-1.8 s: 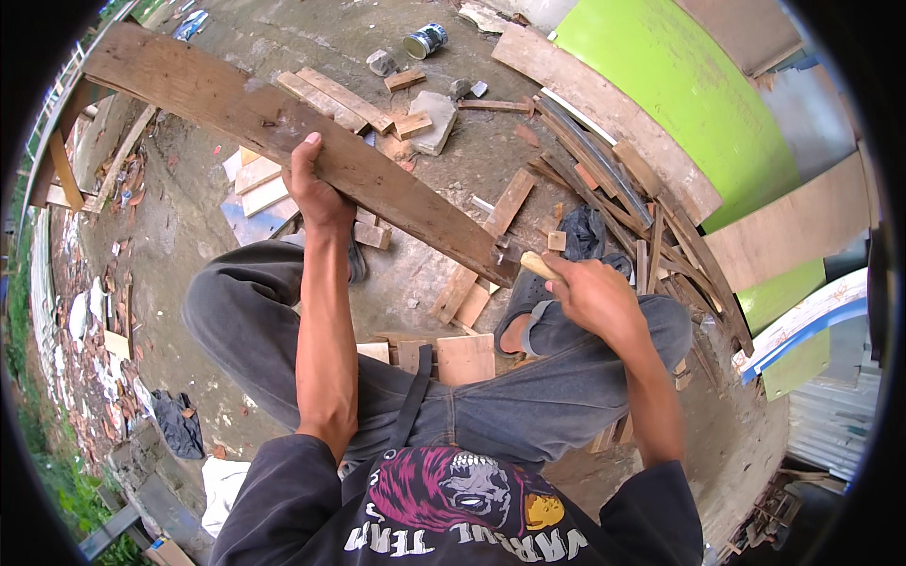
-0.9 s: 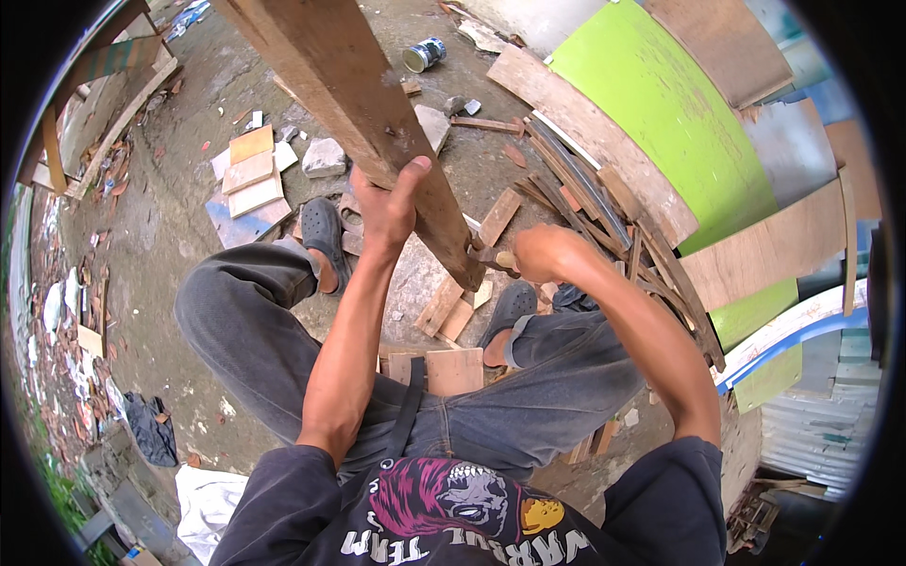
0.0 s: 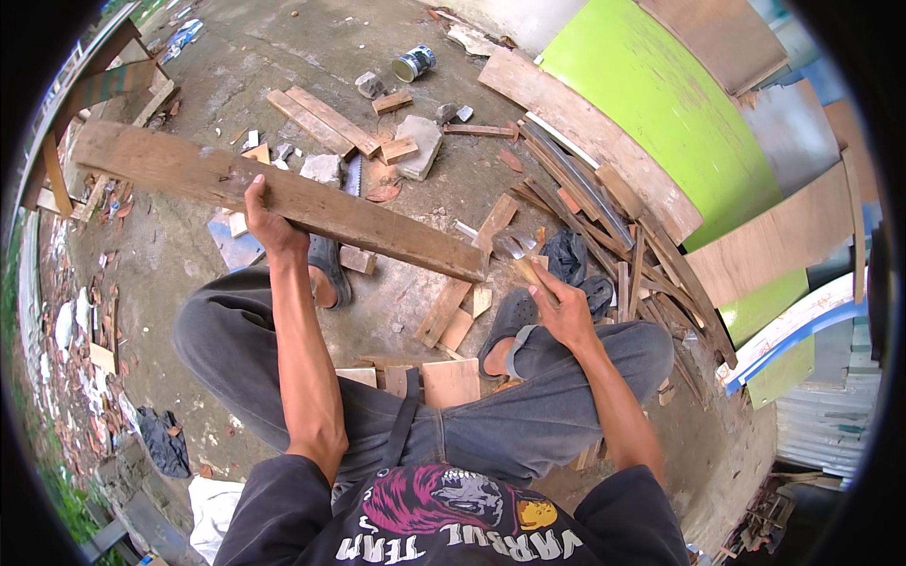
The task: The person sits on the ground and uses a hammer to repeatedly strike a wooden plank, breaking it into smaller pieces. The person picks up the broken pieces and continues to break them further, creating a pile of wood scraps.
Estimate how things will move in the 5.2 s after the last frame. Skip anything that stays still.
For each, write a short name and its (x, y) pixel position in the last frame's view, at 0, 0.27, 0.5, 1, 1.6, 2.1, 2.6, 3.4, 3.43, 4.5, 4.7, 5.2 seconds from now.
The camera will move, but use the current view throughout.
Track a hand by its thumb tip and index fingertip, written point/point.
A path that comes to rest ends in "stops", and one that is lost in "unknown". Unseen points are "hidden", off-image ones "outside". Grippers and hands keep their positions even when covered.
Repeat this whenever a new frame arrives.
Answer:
thick brown wooden beam: (290, 198) (331, 171) (403, 154) (474, 165) (449, 161) (416, 158) (365, 156) (321, 155) (325, 155) (410, 135) (432, 151) (448, 172)
claw hammer with wooden handle: (528, 270) (522, 246) (533, 235) (543, 227) (535, 218) (556, 214) (553, 227) (559, 265) (560, 264) (552, 211) (549, 189) (566, 172)
left hand: (257, 179)/(269, 159) (343, 184)/(351, 164) (428, 214)/(437, 169) (480, 245)/(487, 196) (469, 229)/(478, 190) (434, 199)/(437, 168) (372, 159)/(384, 119) (269, 169)/(329, 122) (271, 168)/(332, 122) (398, 178)/(408, 157) (417, 195)/(430, 175) (429, 216)/(447, 201)
right hand: (533, 289)/(535, 261) (531, 267)/(535, 239) (536, 258)/(542, 228) (548, 260)/(556, 228) (540, 249)/(546, 219) (555, 239)/(562, 219) (556, 241)/(568, 236) (546, 266)/(553, 291) (546, 267)/(552, 292) (526, 230)/(538, 235) (515, 212)/(523, 212) (516, 189)/(522, 187)

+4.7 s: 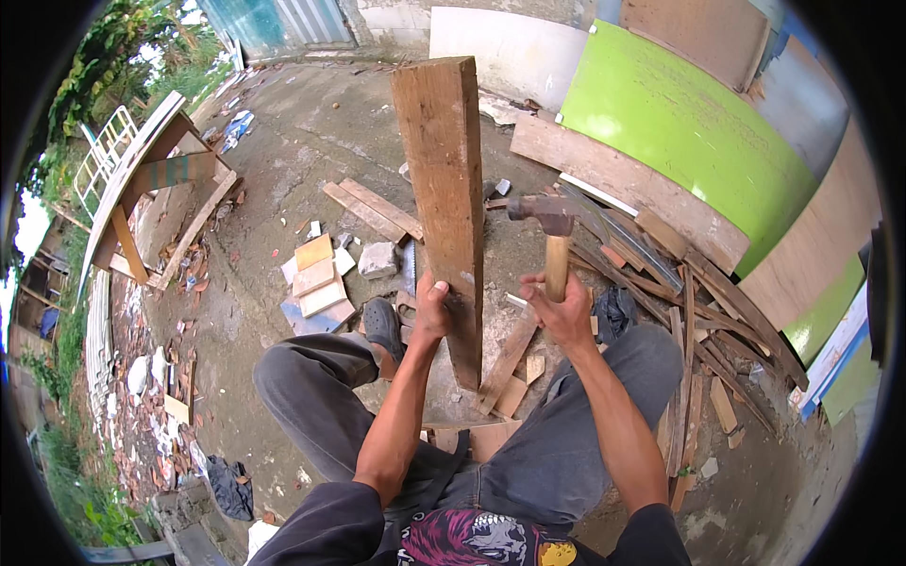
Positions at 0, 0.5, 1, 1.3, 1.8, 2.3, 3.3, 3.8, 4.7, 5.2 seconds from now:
thick brown wooden beam: (452, 241) (470, 256) (495, 265) (474, 263) (361, 288) (403, 288) (450, 286) (456, 286) (395, 280) (412, 246)
claw hammer with wooden handle: (556, 259) (584, 244) (599, 254) (573, 263) (607, 261) (618, 285) (650, 290) (657, 317) (625, 311) (582, 349)
left hand: (440, 282)/(456, 261) (456, 299)/(476, 281) (476, 283)/(488, 264) (474, 285)/(470, 246) (248, 298)/(280, 246) (239, 325)/(270, 273) (271, 311)/(300, 264) (275, 308)/(303, 262) (308, 264)/(336, 239) (377, 185)/(382, 193)
right hand: (523, 287)/(538, 284) (514, 268)/(524, 263) (525, 275)/(540, 266) (512, 280)/(524, 277) (563, 264)/(568, 271) (596, 292)/(603, 296) (623, 295)/(628, 298) (646, 298)/(641, 299) (608, 324)/(619, 334) (588, 372)/(590, 371)

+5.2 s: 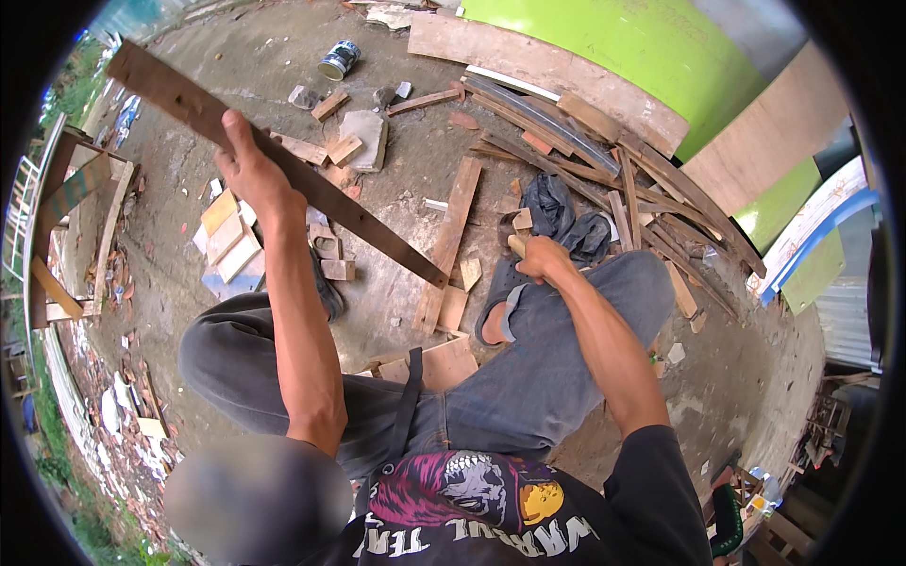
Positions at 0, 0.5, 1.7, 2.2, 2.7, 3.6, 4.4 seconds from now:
thick brown wooden beam: (290, 173) (377, 133) (325, 181) (297, 187) (300, 184) (432, 172) (384, 76)
claw hammer with wooden handle: (517, 246) (503, 245) hidden (437, 280) stops
thin light-brown wooden plank: (450, 241) (450, 241) (450, 241) (441, 227) (428, 213) (630, 173) (526, 109)
left hand: (232, 116)/(246, 124) (406, 119)/(361, 124) (334, 149)/(324, 159) (299, 168)/(296, 179) (303, 178)/(303, 182) (439, 195)/(435, 195) (362, 30)/(396, 51)
right hand: (529, 269)/(532, 268) (512, 262)/(516, 268) (452, 249)/(457, 239) (418, 276)/(453, 254) (417, 246)/(430, 241) (559, 249)/(558, 180) (504, 173)/(522, 101)

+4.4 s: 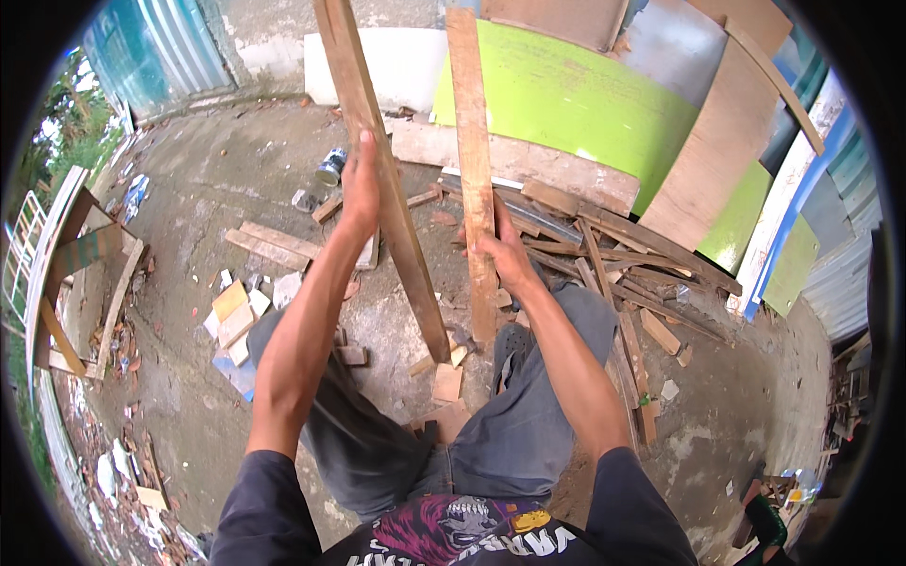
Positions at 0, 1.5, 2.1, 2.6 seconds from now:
thick brown wooden beam: (382, 177) (353, 261) (363, 241) (336, 224)
thin light-brown wooden plank: (477, 191) (382, 250) (385, 221) (354, 201)
left hand: (366, 141)/(389, 156) (297, 175)/(332, 180) (369, 194)/(375, 201) (318, 172)/(334, 176)
right hand: (477, 245)/(485, 188) (388, 300)/(392, 239) (386, 268)/(391, 216) (430, 237)/(416, 227)

